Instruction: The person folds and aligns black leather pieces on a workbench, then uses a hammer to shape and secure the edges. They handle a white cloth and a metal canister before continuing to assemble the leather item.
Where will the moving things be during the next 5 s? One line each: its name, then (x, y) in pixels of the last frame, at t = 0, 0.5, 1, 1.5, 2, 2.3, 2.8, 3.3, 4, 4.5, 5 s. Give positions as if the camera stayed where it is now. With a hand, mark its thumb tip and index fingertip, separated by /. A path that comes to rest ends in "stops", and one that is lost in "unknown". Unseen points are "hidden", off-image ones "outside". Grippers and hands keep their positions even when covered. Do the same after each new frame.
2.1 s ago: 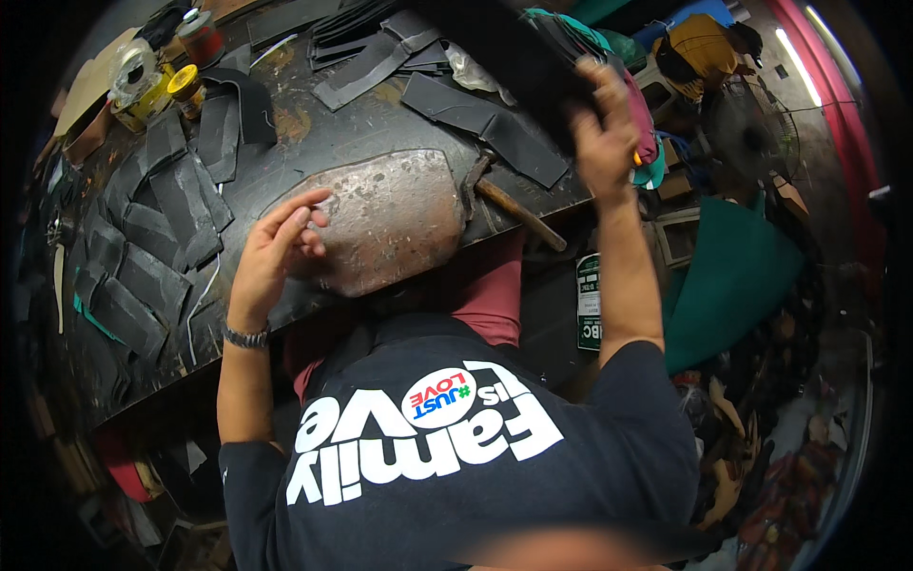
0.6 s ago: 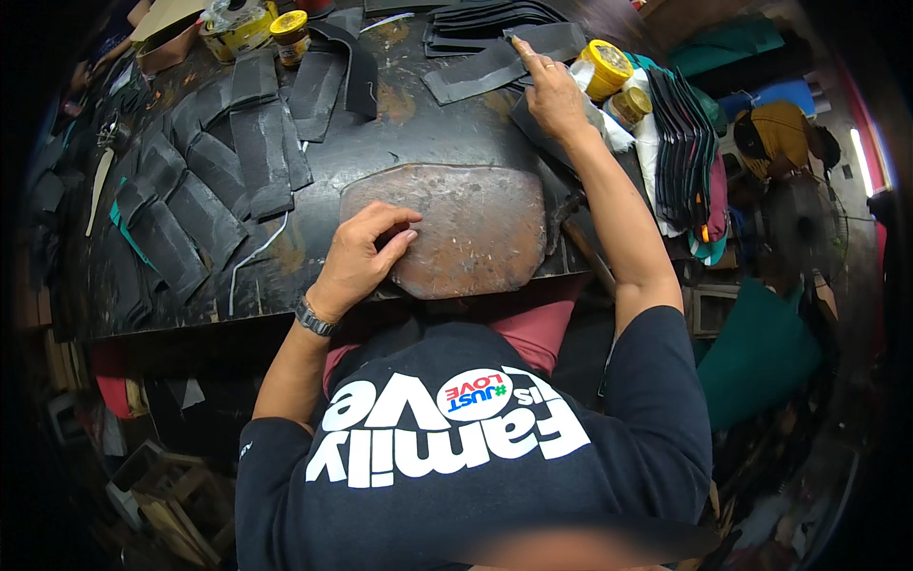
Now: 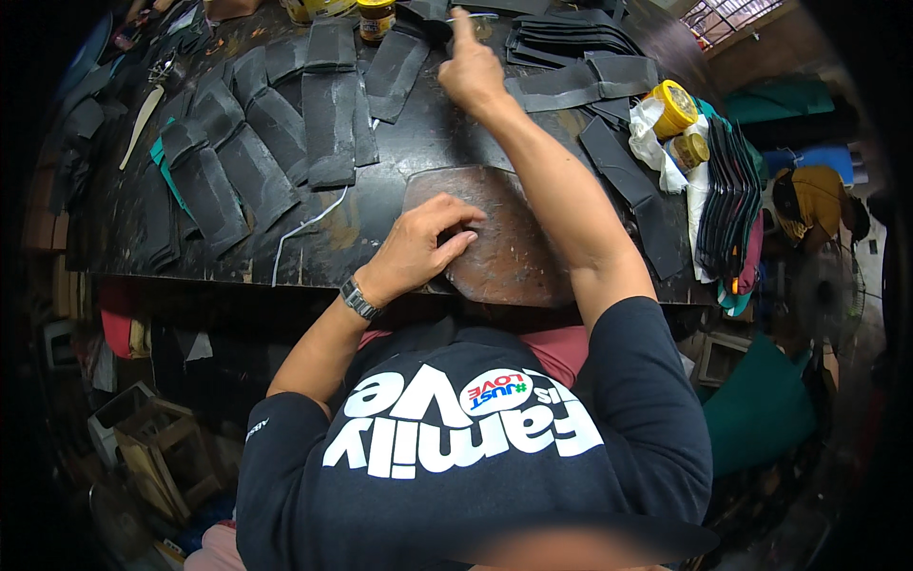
black leather shoe upper with curved stitching: (635, 193) (635, 193) (635, 193) (645, 197) (656, 194) (679, 185) (470, 334) (485, 297) (496, 204) (491, 193) (491, 192)
gray glue-coated lining strip: (425, 17) (489, 35) (496, 251) (521, 254) (507, 243) (503, 251) (497, 242) stops
left hand: (469, 235)/(479, 216) (433, 54)/(430, 45) (484, 172)/(505, 139) (516, 312)/(540, 254) (516, 287)/(536, 242) (504, 243)/(519, 213) (407, 280)/(443, 257) (451, 293)/(460, 275) (474, 239)/(469, 230) (472, 242)/(462, 234) (471, 245)/(462, 235)
right hand: (455, 61)/(471, 12) (520, 63)/(536, 28) (597, 275)/(572, 214) (636, 210)/(674, 175) (671, 206)/(716, 182) (679, 218)/(749, 193) (530, 360)/(540, 281) (530, 301)/(530, 215) (530, 253)/(519, 191) stops

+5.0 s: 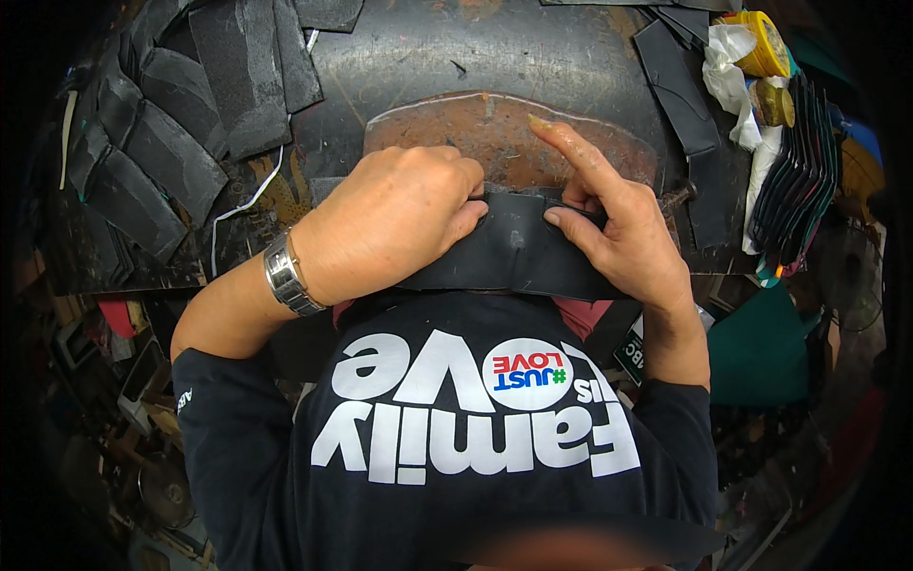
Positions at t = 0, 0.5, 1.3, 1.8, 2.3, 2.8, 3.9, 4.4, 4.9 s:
black leather shoe upper with curved stitching: (506, 248) (510, 246) (484, 307) (479, 301) (480, 299) (498, 286) (499, 268) (496, 270) (500, 259)
gray glue-coated lining strip: (514, 190) hidden hidden (597, 204) (576, 203) (554, 202) hidden hidden hidden
left hand: (473, 211)/(460, 193) (473, 201)/(469, 171) (497, 261)/(519, 233) (492, 271)/(524, 229) (493, 262)/(528, 205) (483, 256)/(523, 190) (462, 251)/(500, 222) (458, 248)/(501, 208) (460, 243)/(497, 208)
right hand: (562, 223)/(544, 126) (562, 218)/(543, 116) (544, 277)/(500, 223) (536, 257)/(499, 188) (530, 245)/(484, 164) (600, 297)/(610, 142) (562, 204)/(644, 116) (550, 208)/(618, 155) (580, 184)/(650, 135)

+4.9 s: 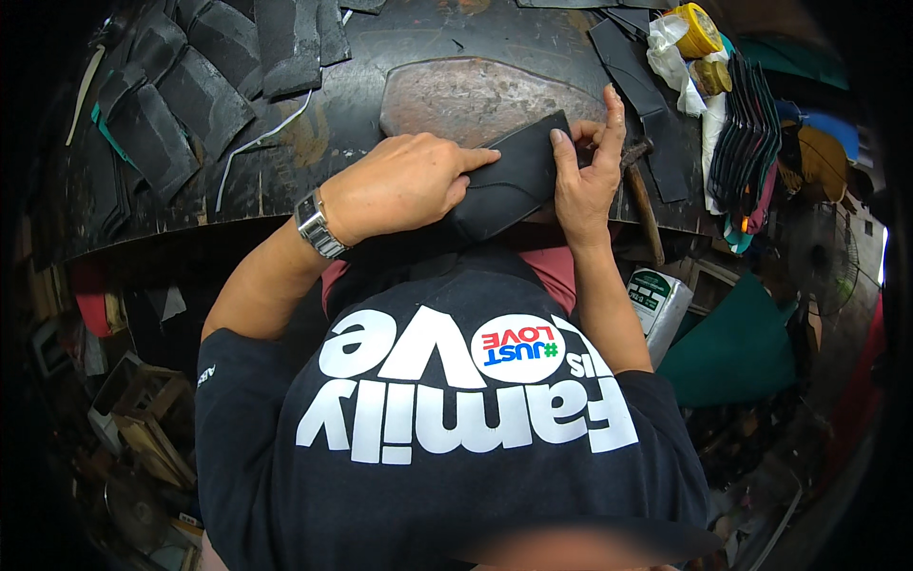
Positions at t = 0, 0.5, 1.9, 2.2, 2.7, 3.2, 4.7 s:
black leather shoe upper with curved stitching: (492, 193) (495, 189) (519, 124) (513, 121) (493, 128) (506, 129) (505, 128)
left hand: (456, 178)/(487, 154) (455, 180)/(485, 156) (492, 129)/(478, 88) (496, 139)/(495, 117) (473, 135)/(469, 120) (496, 126)/(504, 118) (489, 114)/(495, 95)
right hand: (553, 138)/(605, 90) (557, 138)/(594, 85) (551, 94)/(563, 40) (545, 95)/(569, 49) (533, 92)/(572, 44) (562, 104)/(575, 64) (616, 99)/(682, 58)

